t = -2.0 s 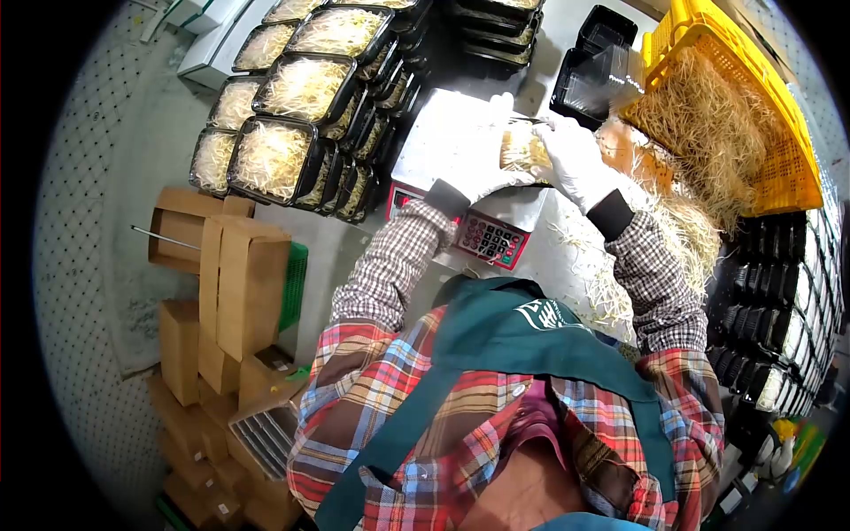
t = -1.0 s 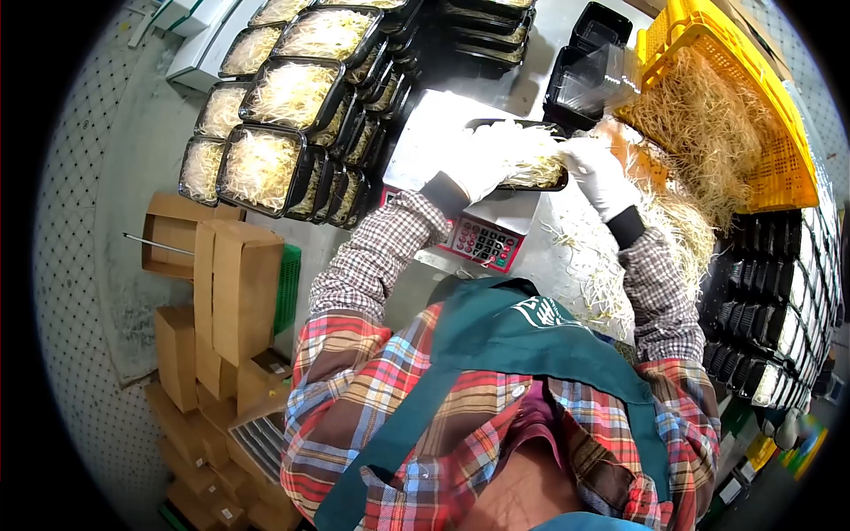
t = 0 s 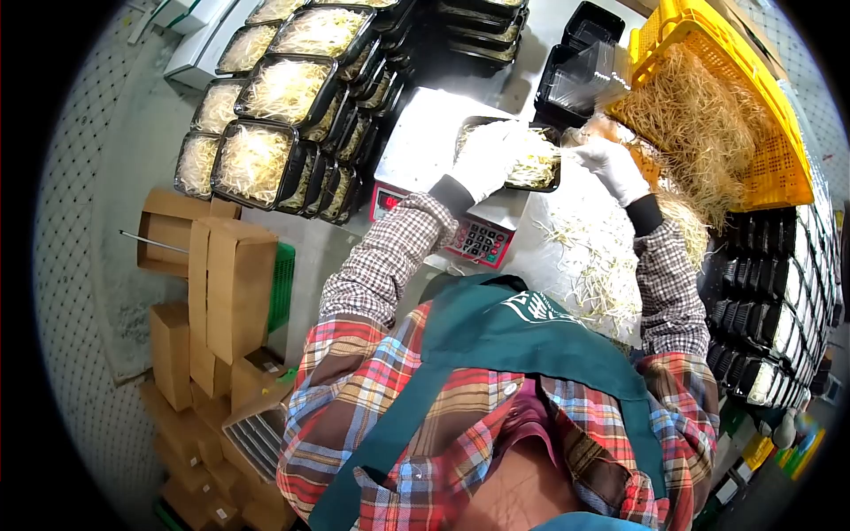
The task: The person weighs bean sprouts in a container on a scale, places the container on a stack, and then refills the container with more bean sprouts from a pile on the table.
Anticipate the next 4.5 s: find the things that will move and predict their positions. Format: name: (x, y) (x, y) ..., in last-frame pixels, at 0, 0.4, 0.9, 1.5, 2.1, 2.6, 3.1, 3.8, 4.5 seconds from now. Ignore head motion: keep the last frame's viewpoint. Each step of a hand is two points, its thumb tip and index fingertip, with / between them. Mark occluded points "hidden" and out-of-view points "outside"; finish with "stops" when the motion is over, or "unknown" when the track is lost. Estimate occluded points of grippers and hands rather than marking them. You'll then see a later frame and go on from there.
clear plastic lid: hidden hidden hidden hidden hidden hidden (581, 78) (580, 77) (507, 153)
left hand: (518, 149)/(521, 130) (480, 156)/(480, 140) (501, 138)/(500, 131) (489, 139)/(487, 120) (508, 144)/(509, 138) (487, 139)/(484, 116) (379, 161)/(386, 142) (397, 151)/(396, 127) (476, 124)/(463, 111)
right hand: (575, 163)/(575, 155) (562, 137)/(555, 120) (511, 149)/(508, 131) (510, 144)/(516, 118) (511, 145)/(508, 133) (564, 116)/(562, 103) (603, 77)/(598, 74) (616, 54)/(585, 29) (555, 133)/(553, 120)

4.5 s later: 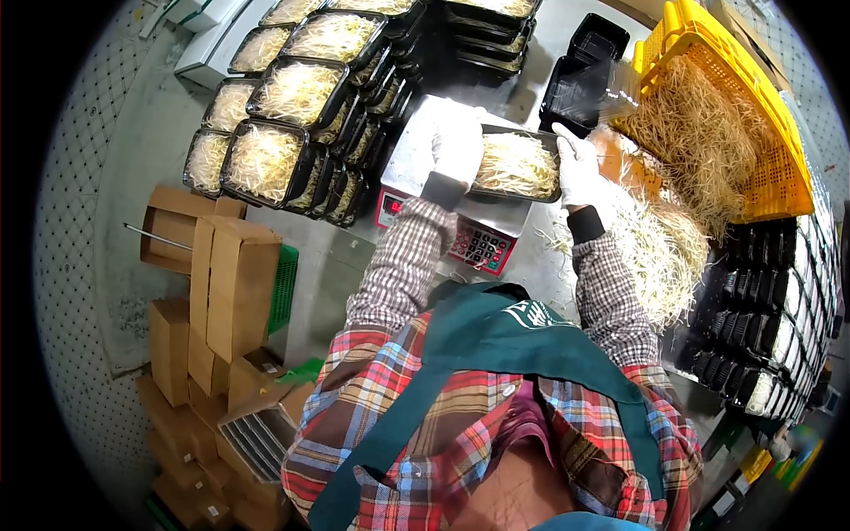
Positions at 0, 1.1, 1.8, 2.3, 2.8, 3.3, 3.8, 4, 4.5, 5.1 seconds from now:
black plastic tray: (511, 165) (500, 169) (494, 166) (512, 1) outside outside outside outside stops
clear plastic lid: (511, 162) (500, 167) (495, 165) (515, 3) outside outside outside outside stops
left hand: (481, 132)/(469, 120) (460, 175)/(456, 174) (487, 191)/(486, 198) (512, 23)/(503, 35) (467, 34)/(475, 43) (490, 31)/(508, 32) (482, 20)/(506, 22) (483, 13)/(505, 16) (479, 19)/(498, 30) (585, 53)/(586, 43)
right hand: (558, 143)/(556, 131) (536, 200)/(539, 200) (465, 130)/(473, 123) outside outside outside outside outside outside (703, 162)/(704, 150)

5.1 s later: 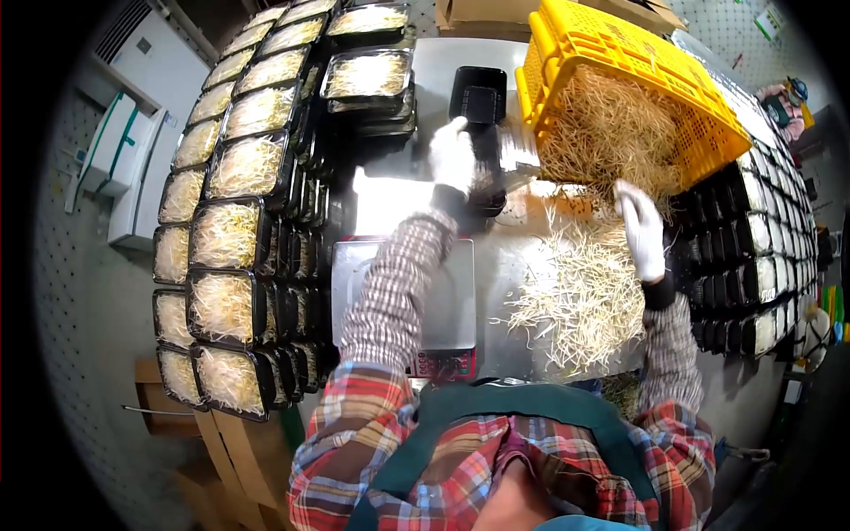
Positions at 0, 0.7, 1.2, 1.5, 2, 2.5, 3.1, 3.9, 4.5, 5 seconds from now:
black plastic tray: (478, 150) (459, 64) (389, 289) stops
bunch of bean sprouts: hidden hidden (608, 282) (607, 294) (609, 287) (587, 319) (563, 285) (587, 305) (594, 290) (621, 261)
left hand: (465, 134)/(463, 121) (477, 103)/(468, 91) (456, 308)/(437, 276) (602, 301)/(622, 261) (613, 272)/(614, 268) (588, 312)/(599, 293) (559, 276)/(555, 266) (573, 313)/(569, 302) (601, 284)/(598, 274) (631, 256)/(625, 211)
right hand: (624, 201)/(621, 186) (627, 330)/(654, 305) (638, 297)/(668, 293) (628, 311)/(652, 287) (642, 308)/(648, 278) (613, 339)/(627, 301) (595, 295)/(592, 270) (626, 314)/(628, 291) (606, 318)/(624, 289) (649, 261)/(658, 221)

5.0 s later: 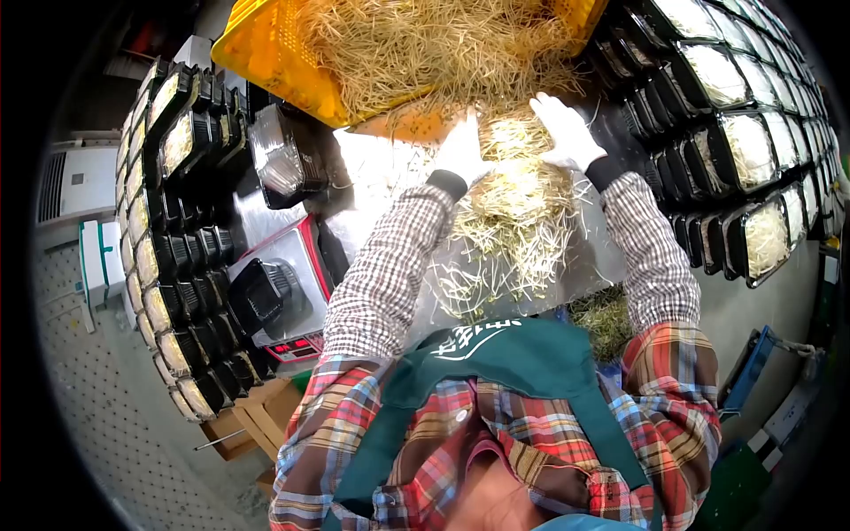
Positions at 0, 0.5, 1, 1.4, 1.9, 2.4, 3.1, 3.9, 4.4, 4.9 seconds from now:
black plastic tray: (259, 295) (259, 295) (259, 295) (259, 295) (259, 295) (259, 295) (259, 295) (259, 295) (259, 295) (270, 277)
bunch of bean sprouts: (515, 166) (511, 186) (506, 157) (505, 164) (484, 213) (404, 251) (445, 229) (382, 238) (375, 247) (397, 239)
left hand: (498, 163)/(467, 109) (497, 207)/(490, 146) (499, 190)/(481, 131) (479, 163)/(482, 150) (421, 249)/(418, 235) (371, 212)/(373, 197) (393, 239)/(392, 225) (387, 266)/(401, 261) (307, 320)/(307, 307) (245, 301)/(243, 296)
right hand: (542, 158)/(532, 100) (536, 198)/(524, 137) (520, 186)/(508, 118) (521, 165)/(510, 133) (524, 202)/(513, 181) (435, 258)/(403, 219) (481, 206)/(471, 196) (387, 267)/(367, 210) (391, 262)/(362, 218) (415, 251)/(392, 203)

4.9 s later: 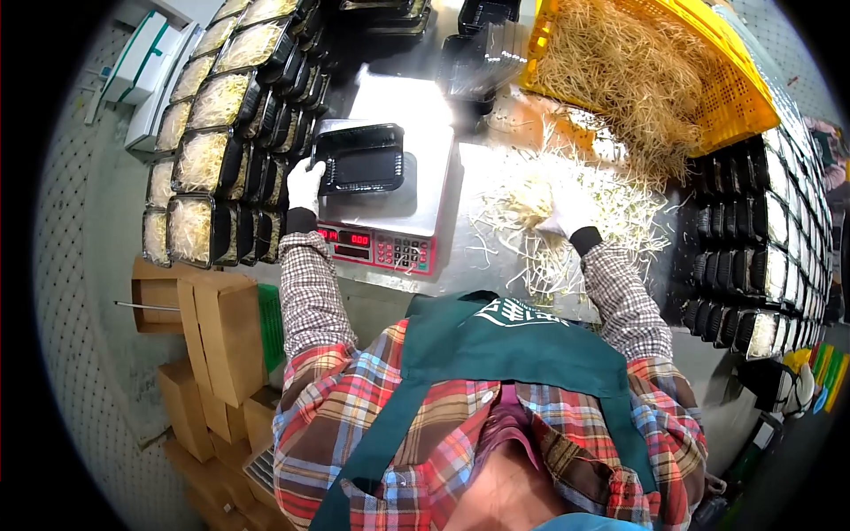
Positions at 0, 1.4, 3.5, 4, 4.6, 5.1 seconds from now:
black plastic tray: (359, 159) (404, 173) (381, 184) (390, 179) stops
bunch of bean sprouts: (531, 199) (402, 168) (380, 182) (396, 176) (394, 177) (403, 176)
left hand: (322, 163)/(320, 158) (374, 181)/(353, 152) (332, 162)/(334, 125) (393, 181)/(386, 150) (348, 177)/(337, 152) (409, 192)/(403, 150)
right hand: (544, 217)/(555, 169) (372, 188)/(362, 162) (516, 130)/(505, 113) (425, 163)/(421, 147) (510, 197)/(504, 141) (451, 173)/(445, 159)

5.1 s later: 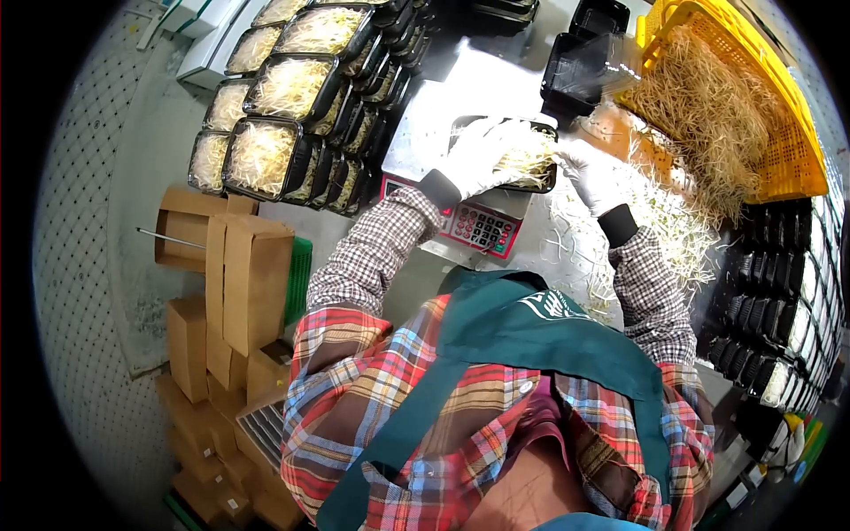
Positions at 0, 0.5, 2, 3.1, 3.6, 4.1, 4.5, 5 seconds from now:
black plastic tray: (503, 154) (513, 158) (505, 162) (500, 166) (500, 166) (511, 169) (500, 171) (503, 173)
bunch of bean sprouts: (511, 154) (520, 157) (505, 159) (500, 166) (500, 166) (512, 168) (500, 170) (503, 171)
clear plastic lid: hidden hidden hidden (586, 67) (595, 67) (510, 165) (499, 167) (503, 170)
left hand: (516, 171)/(520, 129) (501, 174)/(510, 128) (473, 147)/(467, 119) (413, 143)/(399, 103) (395, 136)/(370, 100) (480, 126)/(473, 113) (460, 135)/(466, 130) (463, 187)/(462, 184)
right hand: (557, 163)/(553, 149) (649, 138)/(645, 128) (541, 134)/(534, 128) (602, 75)/(592, 66) (635, 48)/(624, 29) (557, 140)/(553, 134) (544, 143)/(546, 144) (546, 200)/(547, 192)

